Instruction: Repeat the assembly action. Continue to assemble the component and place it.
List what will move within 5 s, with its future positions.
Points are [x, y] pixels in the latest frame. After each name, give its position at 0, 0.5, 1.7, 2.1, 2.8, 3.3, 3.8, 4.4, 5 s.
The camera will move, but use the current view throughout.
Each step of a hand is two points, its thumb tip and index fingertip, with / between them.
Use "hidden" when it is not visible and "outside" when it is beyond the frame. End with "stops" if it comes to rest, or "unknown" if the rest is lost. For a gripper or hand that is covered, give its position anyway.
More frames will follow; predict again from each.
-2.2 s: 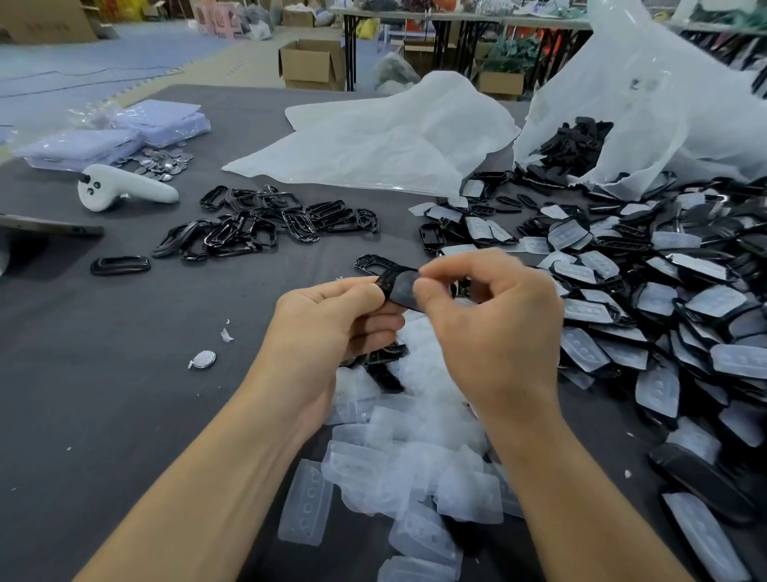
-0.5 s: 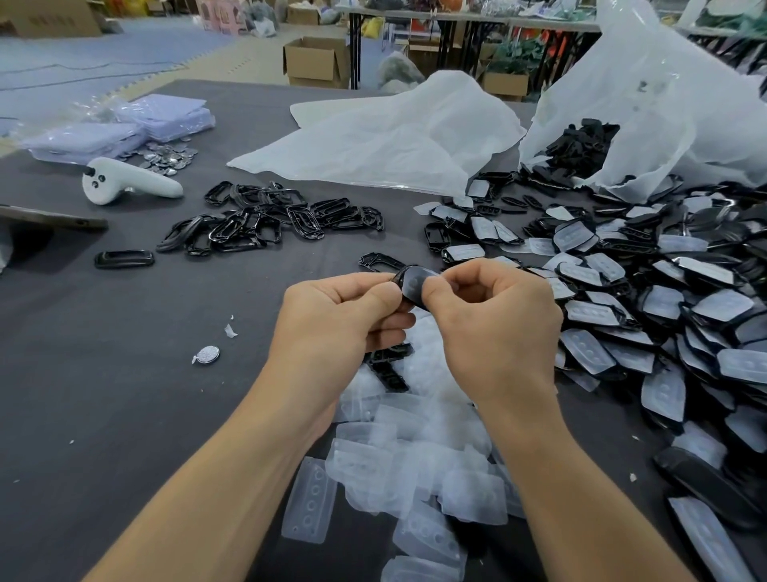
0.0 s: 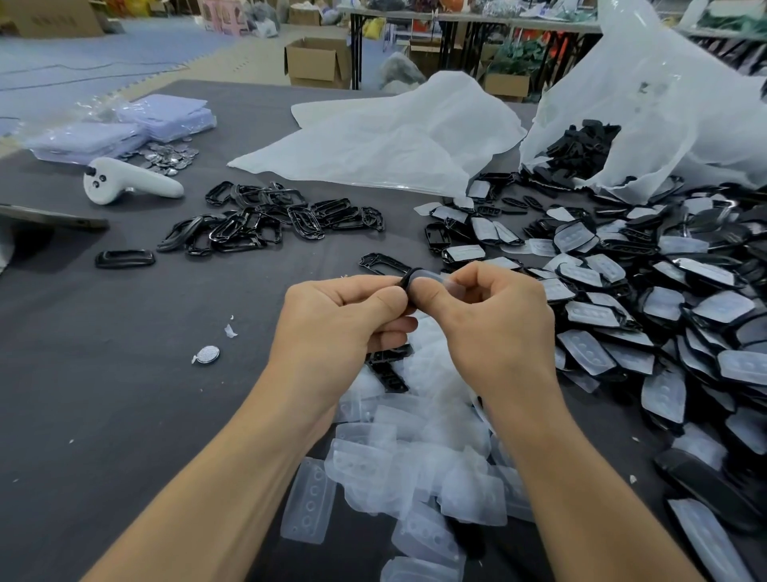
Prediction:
black plastic key fob frame: [415, 282] [426, 294] [410, 308] [410, 308] hidden hidden hidden hidden hidden
translucent silicone sleeve: [428, 280] [429, 289] [410, 315] [401, 310] hidden hidden hidden hidden hidden
black plastic key fob frame: [383, 264] [383, 264] [383, 264] [383, 264] [383, 264] [388, 260] [354, 289] [350, 292] [364, 302]
black plastic button insert: hidden hidden hidden hidden hidden hidden [393, 337] [393, 289] [406, 292]
left hand: [397, 297]/[412, 289] [405, 307]/[411, 298] [397, 287]/[413, 285] [389, 282]/[399, 288] [350, 287]/[360, 254] [370, 261]/[384, 256] [351, 310]/[355, 292] [363, 319]/[348, 256] [362, 336]/[369, 278]
right hand: [411, 274]/[439, 301] [412, 296]/[430, 304] [418, 299]/[405, 300] [397, 334]/[394, 292] [447, 300]/[444, 275] [416, 342]/[388, 332] [379, 329]/[384, 331] [406, 300]/[403, 285] [417, 293]/[417, 275]

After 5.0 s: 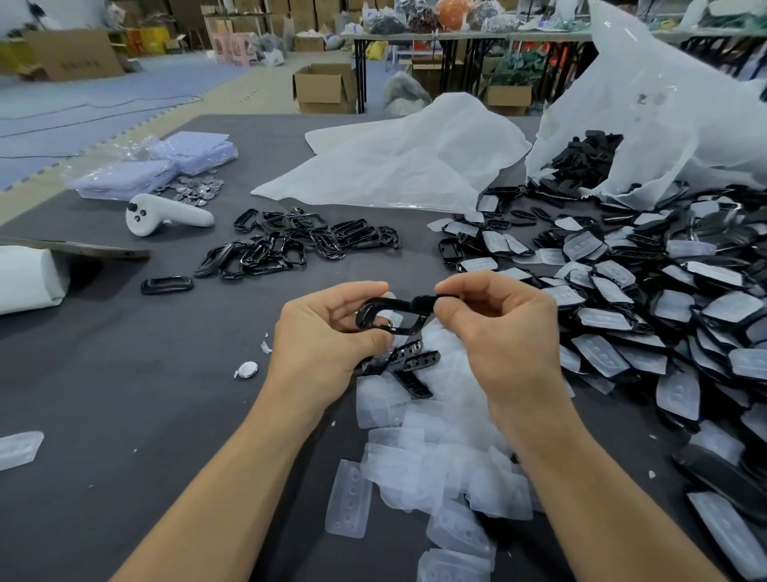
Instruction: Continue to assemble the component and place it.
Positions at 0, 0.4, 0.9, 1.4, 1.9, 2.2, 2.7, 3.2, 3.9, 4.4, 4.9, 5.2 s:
black plastic key fob frame: [391, 314] [392, 315] [400, 328] [402, 331] [414, 328] [407, 330] [408, 329] [422, 339] [410, 331] [332, 307] [347, 321] [353, 324]
black plastic button insert: [425, 304] [426, 308] [430, 313] [424, 325] [430, 330] [422, 313] [414, 310] [424, 333] [411, 322] [378, 320] [349, 319] [354, 322]
translucent silicone sleeve: hidden hidden hidden hidden hidden hidden hidden hidden hidden hidden [458, 321] [429, 310]
left hand: [386, 346]/[391, 292] [392, 337]/[390, 286] [390, 347]/[402, 302] [409, 359]/[427, 309] [414, 325]/[412, 310] [410, 325]/[415, 310] [410, 324]/[409, 298] [423, 352]/[427, 313] [412, 335]/[416, 311] [330, 307]/[335, 281] [348, 317]/[360, 295] [355, 316]/[365, 298]
right hand: [436, 304]/[436, 288] [440, 298]/[447, 283] [444, 302]/[432, 300] [408, 331]/[403, 316] [401, 347]/[406, 334] [415, 321]/[424, 301] [407, 314]/[416, 311] [416, 306]/[416, 310] [416, 325]/[416, 320] [428, 334]/[412, 328] [436, 328]/[430, 328] [440, 301]/[436, 293]

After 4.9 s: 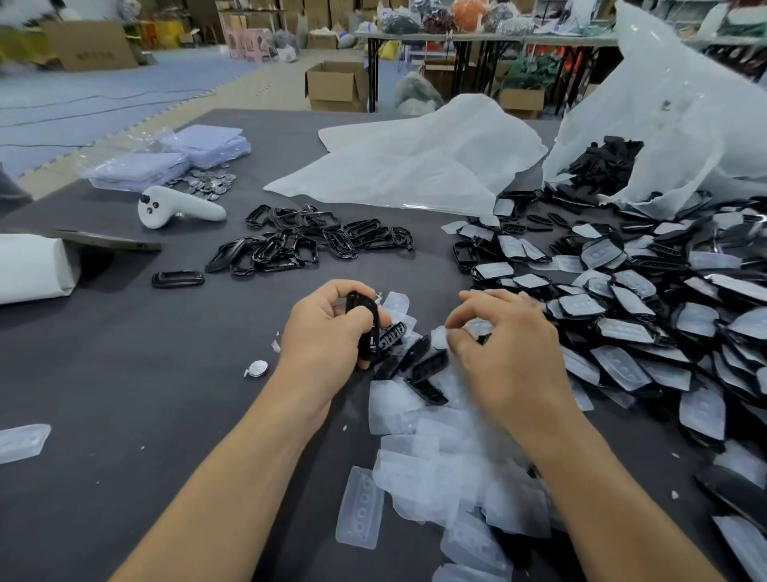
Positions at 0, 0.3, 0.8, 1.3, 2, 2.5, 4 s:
black plastic key fob frame: [363, 324] [368, 327] [387, 337] [390, 344] [377, 322] [369, 318] [380, 324]
black plastic button insert: [363, 322] [368, 325] [387, 330] hidden hidden hidden hidden
translucent silicone sleeve: [475, 328] [446, 315] [430, 313] [432, 319] [417, 315] [432, 308] [441, 304]
left hand: [362, 319]/[375, 298] [369, 318]/[380, 300] [391, 331]/[417, 299] [398, 339]/[419, 318] [413, 314]/[413, 321] [404, 300]/[406, 288] [425, 318]/[424, 316]
right hand: [452, 333]/[446, 334] [457, 306]/[455, 298] [442, 306]/[443, 313] [439, 321]/[441, 319] [419, 317]/[430, 339] [440, 310]/[442, 320] [438, 317]/[454, 310]

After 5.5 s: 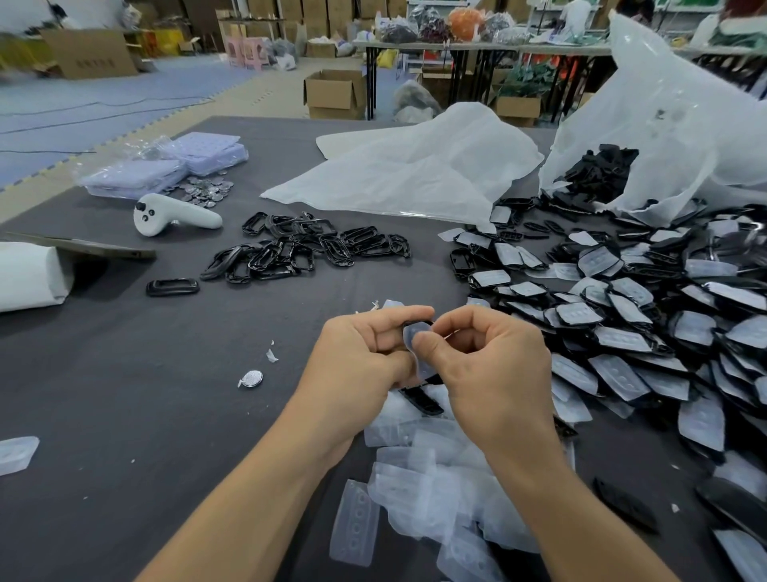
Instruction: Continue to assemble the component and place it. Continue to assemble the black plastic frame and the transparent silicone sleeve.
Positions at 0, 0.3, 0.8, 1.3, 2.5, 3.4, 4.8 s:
black plastic key fob frame: [418, 346] [418, 345] [419, 346] [419, 350] [413, 336] [440, 317] hidden
translucent silicone sleeve: [419, 350] [421, 352] [421, 349] [421, 355] [410, 336] [437, 316] hidden
left hand: [407, 364]/[432, 316] [408, 369]/[433, 322] [404, 356]/[435, 320] [402, 346]/[428, 334] [403, 346]/[410, 319] [396, 303]/[411, 311] [338, 297]/[331, 268]
right hand: [409, 332]/[429, 337] [414, 334]/[434, 345] [418, 333]/[430, 334] [420, 340]/[431, 338] [428, 354]/[414, 331] [442, 341]/[453, 307] [427, 327]/[421, 346]

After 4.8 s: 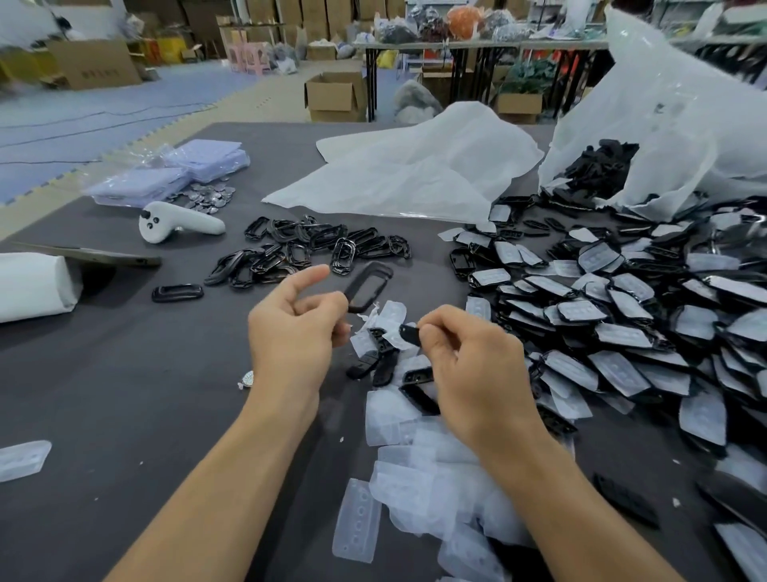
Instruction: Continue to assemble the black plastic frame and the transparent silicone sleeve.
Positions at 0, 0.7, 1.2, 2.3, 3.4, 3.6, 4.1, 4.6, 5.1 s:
black plastic key fob frame: [367, 287] [391, 294] [411, 328] [419, 323] [407, 326] [413, 323] [426, 307] [357, 329] [367, 338]
black plastic button insert: [411, 335] [443, 311] [408, 330] [416, 324] [406, 329] [413, 326] [426, 307] [357, 327] [367, 335]
left hand: [338, 299]/[331, 270] [353, 303]/[361, 274] [375, 316]/[400, 313] [400, 338]/[409, 312] [393, 340]/[392, 306] [414, 345]/[407, 304] [392, 304]/[413, 322] [357, 330]/[373, 308] [368, 338]/[381, 319]
right hand: [426, 327]/[421, 345] [450, 321]/[448, 298] [443, 307]/[412, 322] [430, 323]/[428, 292] [420, 333]/[416, 313] [430, 334]/[425, 320] [434, 322]/[427, 316] [475, 329]/[449, 312] [448, 339]/[443, 346]

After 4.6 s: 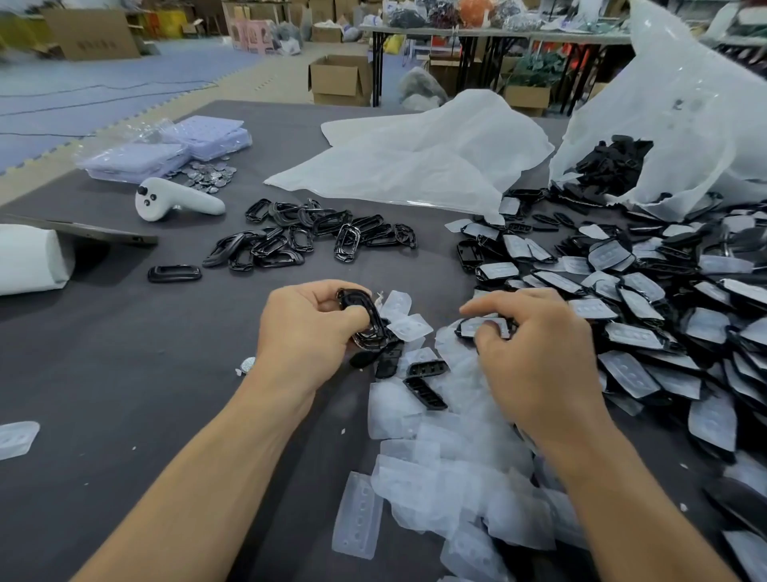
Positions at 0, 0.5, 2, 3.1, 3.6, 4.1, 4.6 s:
black plastic key fob frame: [362, 319] [372, 329] [431, 347] [423, 344] [428, 330] [418, 336] [409, 339]
translucent silicone sleeve: hidden [484, 332] [435, 345] [420, 344] [425, 326] [417, 330] [415, 346]
left hand: [361, 321]/[379, 298] [372, 330]/[386, 310] [425, 344]/[439, 325] [413, 325]/[422, 324] [422, 336]/[437, 317] [412, 341]/[427, 318] [414, 316]/[419, 306]
right hand: [484, 324]/[458, 306] [456, 333]/[451, 340] [426, 313]/[445, 322] [424, 336]/[424, 332] [431, 327]/[432, 321] [427, 327]/[423, 316] [426, 341]/[416, 327]

